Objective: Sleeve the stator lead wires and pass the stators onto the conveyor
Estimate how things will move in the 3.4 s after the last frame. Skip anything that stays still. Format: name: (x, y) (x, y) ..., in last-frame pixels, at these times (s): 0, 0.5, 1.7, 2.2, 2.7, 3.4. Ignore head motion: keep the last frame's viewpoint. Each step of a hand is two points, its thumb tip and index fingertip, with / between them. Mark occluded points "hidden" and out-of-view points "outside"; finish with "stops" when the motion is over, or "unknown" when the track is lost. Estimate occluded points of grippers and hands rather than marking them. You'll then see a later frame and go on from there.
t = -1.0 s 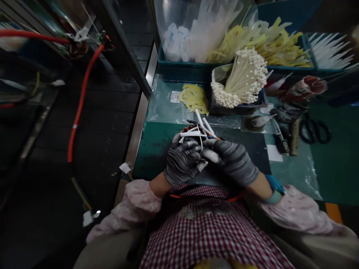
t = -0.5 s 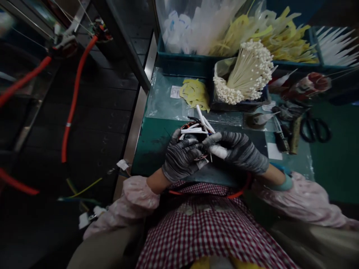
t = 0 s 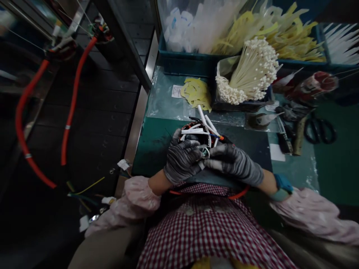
white tie cord: hidden hidden hidden (218, 166) (207, 172) (203, 170)
left hand: (205, 161)/(205, 155) (202, 158)/(204, 155) (199, 156)/(194, 154) (198, 158)/(194, 153) stops
right hand: (208, 163)/(204, 159) (203, 133)/(198, 134) (219, 107)/(223, 103) (247, 150)/(249, 146) (225, 186)/(213, 180) unknown

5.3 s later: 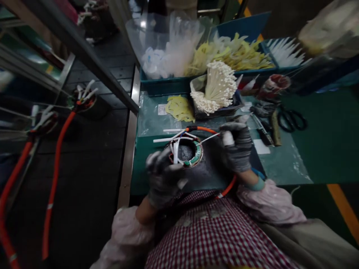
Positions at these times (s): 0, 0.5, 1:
white tie cord: (186, 164) (195, 170) (197, 176)
small glue bottle with nozzle: hidden (245, 123) (212, 177)
left hand: (183, 172)/(178, 163) (186, 143)/(183, 135) (187, 148)/(183, 137)
right hand: (225, 133)/(225, 132) (238, 118)/(245, 118) (212, 178)/(208, 166)

